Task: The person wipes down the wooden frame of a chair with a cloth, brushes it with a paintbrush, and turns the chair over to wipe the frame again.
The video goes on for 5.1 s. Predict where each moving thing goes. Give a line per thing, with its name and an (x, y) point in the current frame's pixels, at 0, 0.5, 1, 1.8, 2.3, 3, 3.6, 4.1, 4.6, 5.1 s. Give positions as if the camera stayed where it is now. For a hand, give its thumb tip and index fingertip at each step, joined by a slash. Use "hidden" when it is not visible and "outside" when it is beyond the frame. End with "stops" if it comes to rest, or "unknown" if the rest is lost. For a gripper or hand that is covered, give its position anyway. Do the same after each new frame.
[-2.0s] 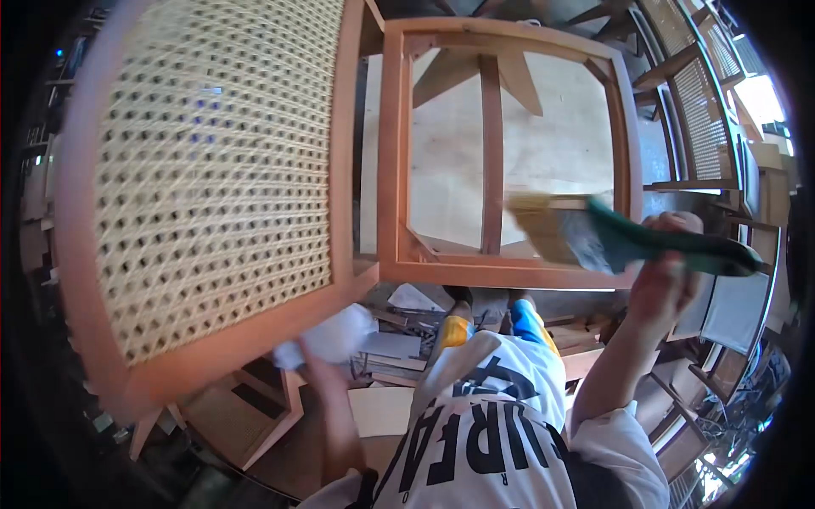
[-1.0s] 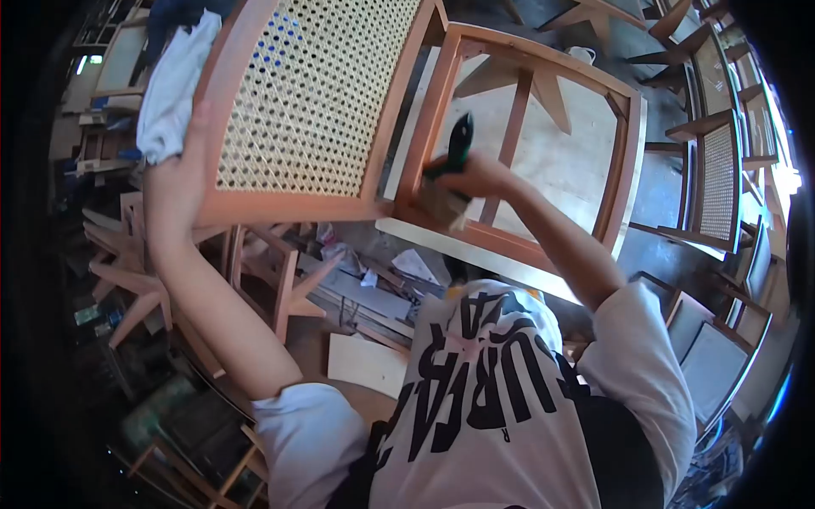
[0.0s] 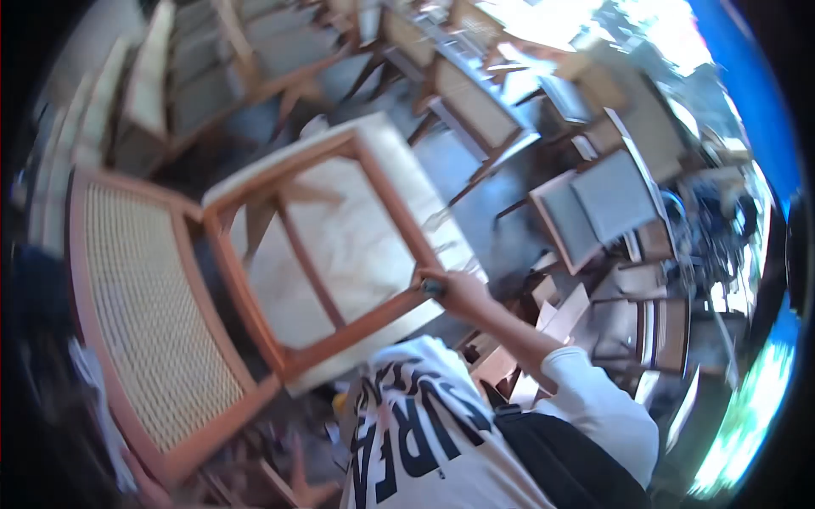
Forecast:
wooden chair frame with cane backrest: (242, 293) (246, 268) stops
green-handled paintbrush: (430, 286) (339, 397) (283, 446) (153, 391) (165, 363) (117, 256) (148, 254) (117, 245) (109, 227) (154, 355)
white cloth: (102, 407) (175, 396) (157, 382) (142, 368) (144, 355) (142, 255) (150, 206) (148, 210) (92, 199) (153, 241)
left hand: (115, 443)/(128, 434) (167, 413)/(162, 398) (254, 501)/(255, 502) (138, 374)/(140, 373) (139, 366)/(138, 366) (139, 257)/(140, 257) (147, 209)/(149, 208) (146, 209)/(148, 209) (86, 201)/(90, 210) (148, 240)/(153, 237)
right hand: (434, 292)/(427, 277) (332, 403)/(329, 378) (276, 445)/(268, 427) (163, 421)/(159, 385) (166, 380)/(167, 351) (111, 281)/(126, 251) (148, 240)/(158, 242) (113, 243)/(127, 240) (112, 222)/(112, 220) (158, 356)/(159, 364)

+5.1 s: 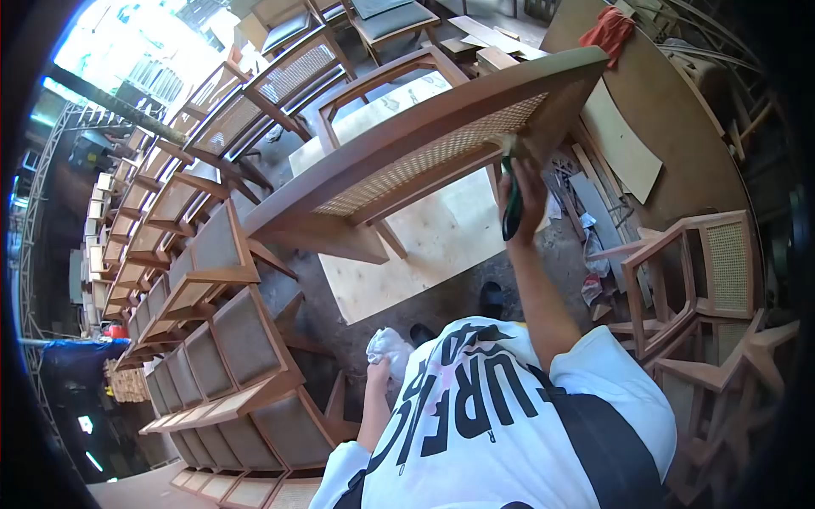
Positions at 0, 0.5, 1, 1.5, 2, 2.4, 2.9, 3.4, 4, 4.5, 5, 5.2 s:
wooden chair frame with cane backrest: (414, 159) (414, 159) (414, 159) (426, 176) (431, 173) (426, 163) (433, 170) (432, 170) (393, 109) (373, 91) (383, 91) (383, 93)
green-handled paintbrush: (512, 185) (529, 198) (540, 189) (520, 195) (538, 225) (563, 174) (550, 167) (578, 157) (582, 43) (361, 101) (373, 147) (470, 88)
white cloth: (388, 352) (402, 345) (332, 307) (301, 219) (311, 212) (333, 212) (352, 235) (297, 201) (231, 160) (224, 118) stops
left hand: (387, 356)/(384, 357) (402, 347)/(397, 349) (323, 300)/(320, 295) (289, 251)/(295, 232) (356, 259)/(327, 233) (359, 236)/(340, 222) (385, 258)/(354, 248) (338, 264)/(302, 260) (257, 134)/(254, 132) (256, 97)/(245, 99) (234, 95)/(238, 92) (232, 97)/(236, 92)
right hand: (511, 175)/(517, 161) (524, 191)/(524, 179) (538, 171)/(545, 158) (500, 178)/(503, 173) (546, 206)/(557, 193) (549, 163)/(551, 153) (541, 166)/(553, 157) (575, 160)/(578, 148) (620, 33)/(593, 24) (363, 102)/(355, 86) (377, 159)/(366, 136) (453, 97)/(455, 83)

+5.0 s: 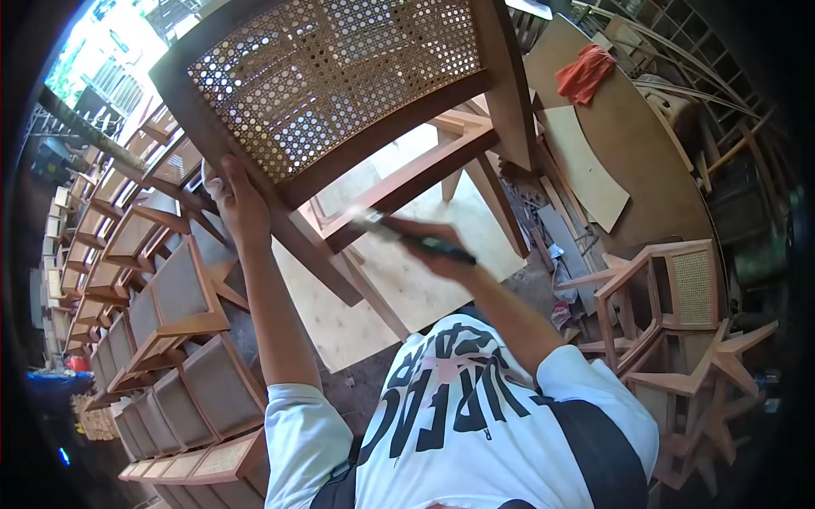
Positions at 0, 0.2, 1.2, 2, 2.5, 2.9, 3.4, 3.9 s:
wooden chair frame with cane backrest: (388, 146) (383, 151) (370, 160) (378, 148) (374, 148) (338, 167) (323, 178) (328, 170)
green-handled paintbrush: (401, 233) (503, 168) (491, 172) (384, 268) (402, 289) (366, 244) (358, 226) (395, 204)
left hand: (227, 156)/(227, 147) (224, 160)/(224, 146) (219, 163)/(221, 142) (207, 165)/(216, 147) (230, 159)/(233, 157) (230, 157)/(234, 158) (225, 152)/(232, 152) (226, 152)/(229, 148)
right hand: (405, 246)/(394, 220) (484, 175)/(487, 159) (487, 171)/(495, 154) (381, 275)/(369, 257) (395, 291)/(381, 293) (367, 248)/(361, 241) (356, 237)/(350, 229) (394, 205)/(396, 189)

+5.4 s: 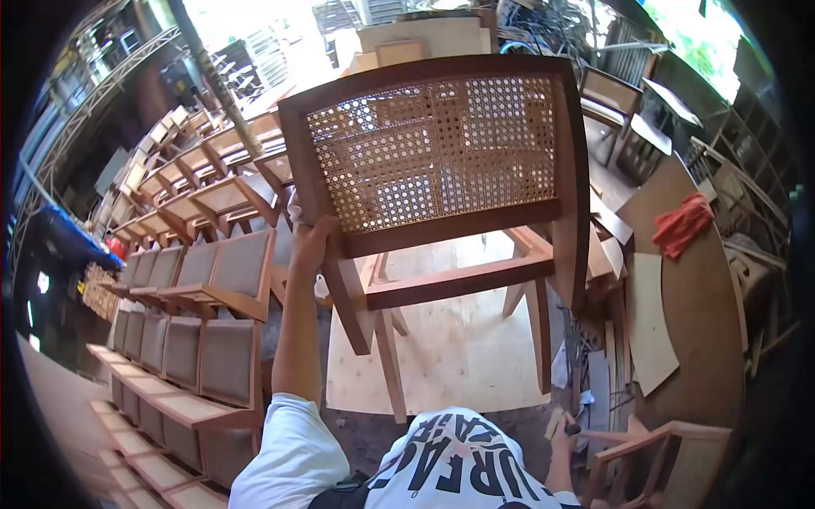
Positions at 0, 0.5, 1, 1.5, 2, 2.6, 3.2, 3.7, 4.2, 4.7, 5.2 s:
wooden chair frame with cane backrest: (452, 242) (452, 281) (461, 351) (448, 300) (448, 296) (448, 296) (448, 296) (448, 296) (448, 296) (448, 313) (460, 320)
green-handled paintbrush: (564, 426) (605, 363) (571, 374) (545, 380) (537, 382) (518, 411) (531, 388) (491, 376) stops
white cloth: (295, 210) (265, 287) (308, 351) (316, 309) (273, 301) (419, 300) (601, 292) (505, 399) (575, 382) (559, 315) (584, 294)
left hand: (330, 219)/(331, 219) (307, 291)/(295, 270) (325, 401)/(289, 385) (341, 341)/(325, 327) (288, 325)/(277, 285) (455, 351)/(474, 315) (605, 333)/(593, 290) (492, 384)/(491, 375) (568, 432)/(580, 398) (563, 275)/(516, 216) (529, 230)/(502, 253)
right hand: (563, 418)/(567, 413) (612, 318)/(608, 293) (607, 378)/(597, 373) (570, 339)/(557, 342) (562, 338)/(553, 337) (547, 401)/(535, 404) (536, 383)/(537, 386) (522, 381)/(514, 387) (597, 360)/(575, 349) (566, 319)/(550, 315) (594, 316)/(589, 287)

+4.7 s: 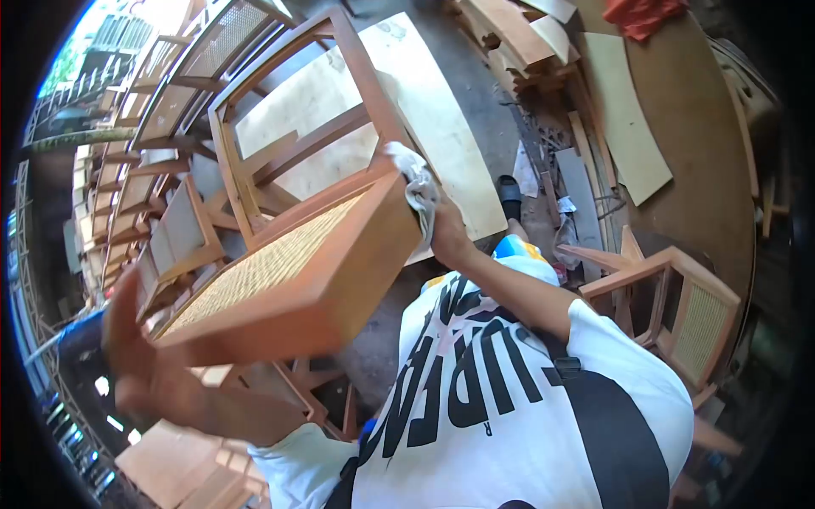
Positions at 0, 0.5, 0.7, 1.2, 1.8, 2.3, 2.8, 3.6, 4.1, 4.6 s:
wooden chair frame with cane backrest: (312, 204) (324, 208) (319, 204) (300, 191) (303, 202) (273, 186) (258, 158) (258, 153) (265, 170) (261, 171)
white cloth: (415, 185) (397, 180) (397, 155) (375, 126) (306, 28) (432, 63) (393, 104) (307, 18) (350, 7) (265, 66)
left hand: (119, 425)/(95, 320) (156, 235)/(181, 247) (157, 240)/(173, 243) (122, 265)/(123, 260) (217, 218)/(200, 316) (164, 335)/(173, 383) (279, 175)/(252, 225) (380, 129)/(344, 168) (382, 174)/(354, 214) (371, 179)/(371, 210)
right hand: (423, 192)/(405, 185) (435, 209)/(402, 164) (413, 154)/(387, 142) (402, 118)/(372, 119) (309, 28)/(307, 28) (428, 71)/(429, 56) (436, 112)/(391, 105) (324, 12)/(290, 13) (371, 7)/outside (267, 68)/(267, 58)

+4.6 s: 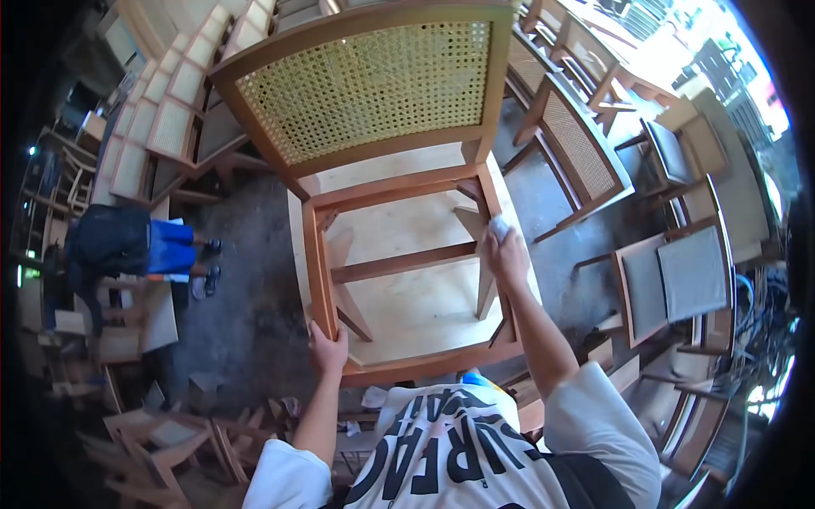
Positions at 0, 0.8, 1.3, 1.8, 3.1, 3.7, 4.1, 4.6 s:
white cloth: (498, 230) (506, 241) (498, 223) (512, 290) (456, 180) (335, 200) (314, 295) (333, 357)
left hand: (340, 328)/(315, 322) (340, 327)/(315, 321) (341, 328)/(317, 322) (338, 332)/(319, 331) (334, 324)/(313, 322) (330, 326)/(309, 321) (256, 430)/(262, 430) outside
right hand: (492, 235)/(509, 232) (497, 253)/(511, 246) (491, 236)/(505, 231) (505, 297)/(520, 296) (443, 186)/(435, 168) (315, 209)/(322, 193) (312, 323)/(308, 313) (317, 381)/(312, 354)

